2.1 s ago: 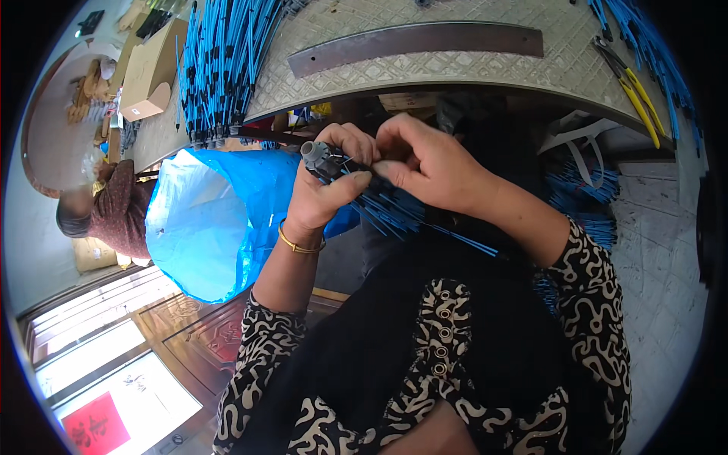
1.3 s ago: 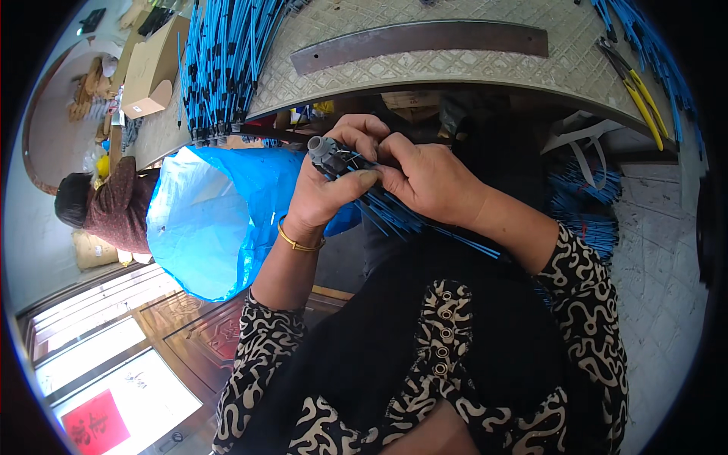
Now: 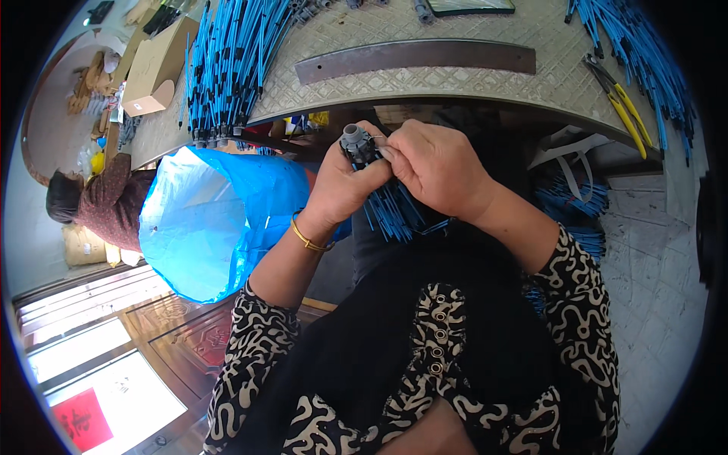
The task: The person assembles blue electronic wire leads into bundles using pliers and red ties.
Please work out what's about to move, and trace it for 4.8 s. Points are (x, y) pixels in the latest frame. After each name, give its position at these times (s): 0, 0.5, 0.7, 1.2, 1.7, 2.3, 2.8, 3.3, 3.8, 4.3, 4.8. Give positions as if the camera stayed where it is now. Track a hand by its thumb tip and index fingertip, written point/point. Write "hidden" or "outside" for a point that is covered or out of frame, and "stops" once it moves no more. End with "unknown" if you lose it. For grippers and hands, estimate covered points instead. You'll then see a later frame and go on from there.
bundle of blue ribs with grey hub: (380, 191) (408, 184) (418, 179) (358, 199) (339, 206) (374, 183) (368, 191) (365, 208) (354, 211) (348, 218) (368, 205)
yellow-handled pliers: (618, 100) (618, 100) (618, 100) (615, 94) (591, 95) (467, 123) (462, 137) (472, 181) (476, 181) (447, 229) (454, 230)
left hand: (393, 164)/(384, 151) (411, 159)/(404, 147) (428, 155)/(422, 141) (384, 168)/(379, 160) (371, 174)/(356, 161) (417, 168)/(399, 150) (413, 182)/(397, 159) (398, 225)/(392, 195) (368, 228)/(385, 189) (383, 251)/(388, 192) (403, 219)/(407, 171)
right hand: (387, 156)/(391, 146) (403, 132)/(412, 123) (418, 121)/(426, 117) (606, 94)/(613, 82) (577, 129)/(578, 112) (503, 135)/(477, 107) (491, 143)/(474, 127) (476, 214)/(469, 194) (481, 207)/(472, 192) (447, 240)/(443, 265) (475, 250)/(438, 268)

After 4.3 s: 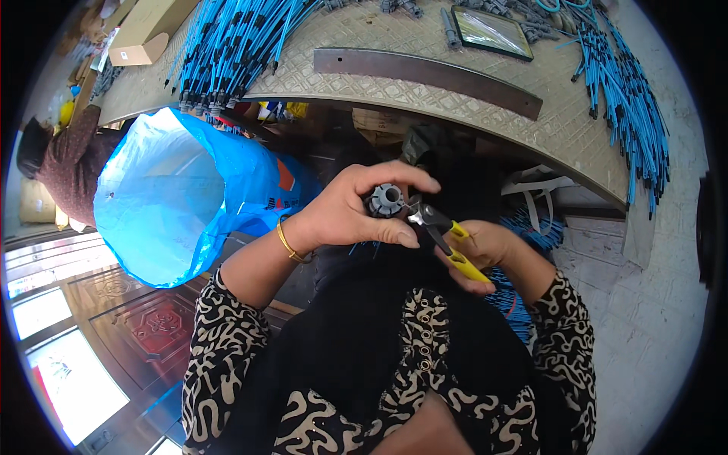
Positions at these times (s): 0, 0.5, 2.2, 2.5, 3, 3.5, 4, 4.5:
bundle of blue ribs with grey hub: (378, 216) (402, 206) (423, 193) (423, 198) (429, 203) (426, 206) (431, 200) (418, 223)
yellow-handled pliers: (448, 240) (467, 239) (483, 203) (480, 209) (484, 230) (499, 227) (514, 196) (533, 215)
left hand: (413, 254)/(422, 196) (439, 225)/(440, 179) (461, 192)/(461, 156) (455, 198)/(457, 159) (459, 220)/(465, 184) (454, 225)/(464, 193) (466, 192)/(468, 172) (475, 197)/(465, 186)
right hand: (465, 250)/(448, 273) (490, 262)/(450, 275) (492, 256)/(470, 219) (486, 246)/(465, 240) (500, 239)/(490, 261) (512, 236)/(501, 249) (515, 218)/(511, 217) (525, 241)/(527, 229)

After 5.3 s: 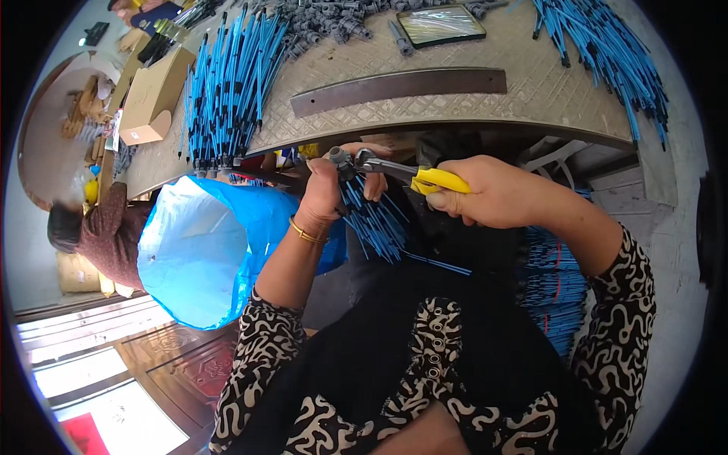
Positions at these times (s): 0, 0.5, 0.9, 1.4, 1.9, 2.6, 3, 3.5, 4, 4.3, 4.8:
bundle of blue ribs with grey hub: (366, 207) (373, 204) (372, 209) (370, 211) (363, 207) (372, 215) (356, 214) (363, 216) (354, 218) (357, 222) (358, 228)
yellow-handled pliers: (416, 176) (424, 175) (424, 167) (425, 168) (418, 178) (428, 173) (419, 191) (421, 198) (418, 203) (413, 210) (424, 229)
left hand: (311, 162)/(390, 153) (356, 172)/(391, 151) (383, 183)/(392, 164) (386, 185)/(381, 190) (352, 175)/(388, 155) (361, 191)/(399, 162) (322, 192)/(384, 153) (338, 194)/(395, 167) (329, 201)/(388, 170) (373, 212)/(373, 165) (374, 223)/(388, 182)
right hand: (430, 204)/(437, 197) (447, 203)/(448, 187) (469, 190)/(454, 170) (471, 187)/(457, 170) (454, 205)/(446, 188) (470, 187)/(462, 175) (438, 220)/(434, 213) (441, 229)/(432, 221) (433, 230)/(437, 223) (420, 234)/(432, 235) (436, 236)/(430, 258)

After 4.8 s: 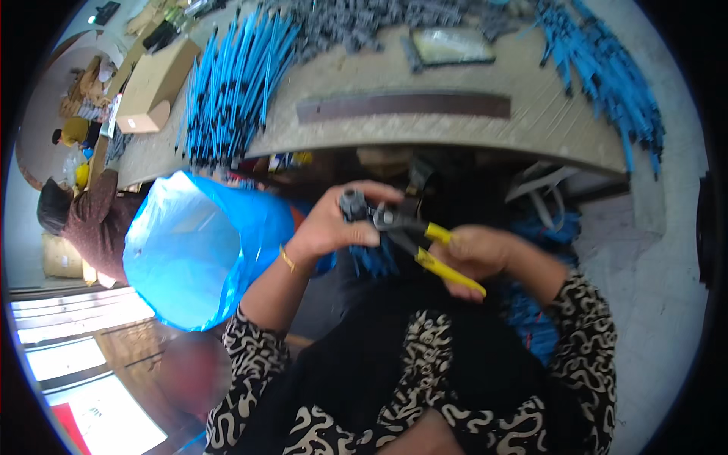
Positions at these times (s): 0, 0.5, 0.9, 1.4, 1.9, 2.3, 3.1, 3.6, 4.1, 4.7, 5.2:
bundle of blue ribs with grey hub: (366, 241) (323, 282) (336, 266) (408, 238) (388, 245) (391, 243) (406, 221) (406, 225) (410, 223) (395, 222) (405, 218)
yellow-handled pliers: (425, 246) (455, 260) (466, 259) (445, 247) (452, 236) (444, 266) (450, 251) (458, 244) (451, 220) (421, 193) (433, 209)
left hand: (385, 237)/(396, 199) (359, 269)/(369, 232) (370, 262)/(380, 230) (427, 238)/(430, 210) (410, 251)/(415, 217) (412, 253)/(420, 220) (430, 235)/(439, 202) (430, 241)/(435, 213) (434, 221)/(424, 205) (409, 205)/(414, 168) (415, 211)/(424, 170)
right hand: (437, 253)/(429, 274) (442, 306)/(411, 282) (440, 301)/(406, 267) (468, 276)/(441, 248) (461, 283)/(439, 266) (463, 286)/(438, 279) (479, 248)/(474, 271) (482, 242)/(485, 258) (479, 237)/(484, 244) (460, 216)/(466, 201) (480, 226)/(487, 208)

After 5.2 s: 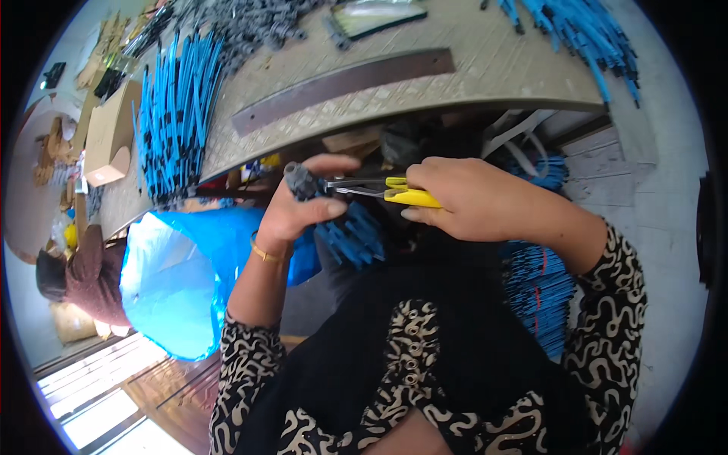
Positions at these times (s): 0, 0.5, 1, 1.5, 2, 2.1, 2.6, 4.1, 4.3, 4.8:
bundle of blue ribs with grey hub: (337, 221) (337, 216) (329, 222) (318, 202) (291, 250) (312, 239) (310, 265) (324, 314) (320, 319) (313, 314)
yellow-handled pliers: (389, 190) (506, 64) (532, 71) stops
left hand: (342, 213)/(350, 161) (315, 187)/(324, 152) (186, 197)/(198, 178) (177, 210)/(187, 197) (164, 239)/(175, 221) (183, 225)/(196, 210) (254, 227)/(270, 220) (293, 296)/(297, 287) (284, 300)/(288, 292) (300, 296)/(299, 287)
right hand: (422, 211)/(429, 186) (557, 82)/(561, 58) (555, 370)/(564, 361) outside (444, 241)/(437, 198) (368, 255)/(349, 198) (290, 320)/(246, 286) (347, 320)/(333, 310) (356, 333)/(345, 324) (333, 320)/(323, 310)

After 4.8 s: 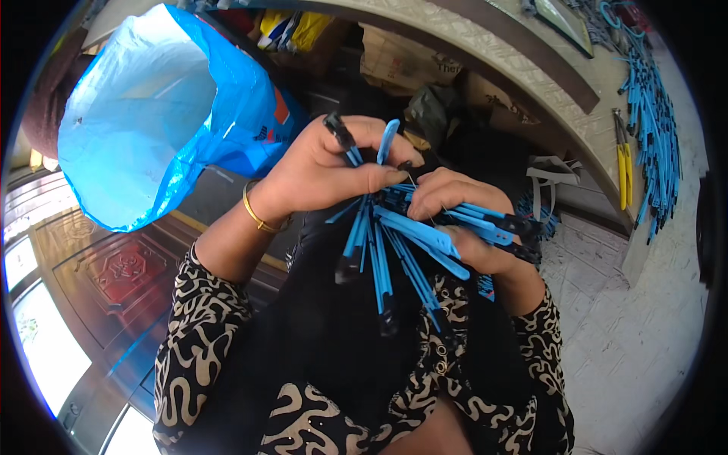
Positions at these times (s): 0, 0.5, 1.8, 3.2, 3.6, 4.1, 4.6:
bundle of blue ribs with grey hub: (400, 218) (409, 208) (403, 224) (441, 158) (451, 150) (452, 174) (479, 188)
left hand: (394, 181)/(401, 166) (402, 176)/(410, 162) (404, 212)/(415, 215) (454, 117)/(439, 141) (475, 122)/(475, 136) (481, 132)/(473, 157) (504, 149)/(483, 152)
right hand: (435, 243)/(422, 220) (445, 226)/(429, 206) (423, 240)/(429, 209) (479, 207)/(480, 114) (462, 178)/(473, 105) (435, 200)/(431, 184) (463, 201)/(460, 191)

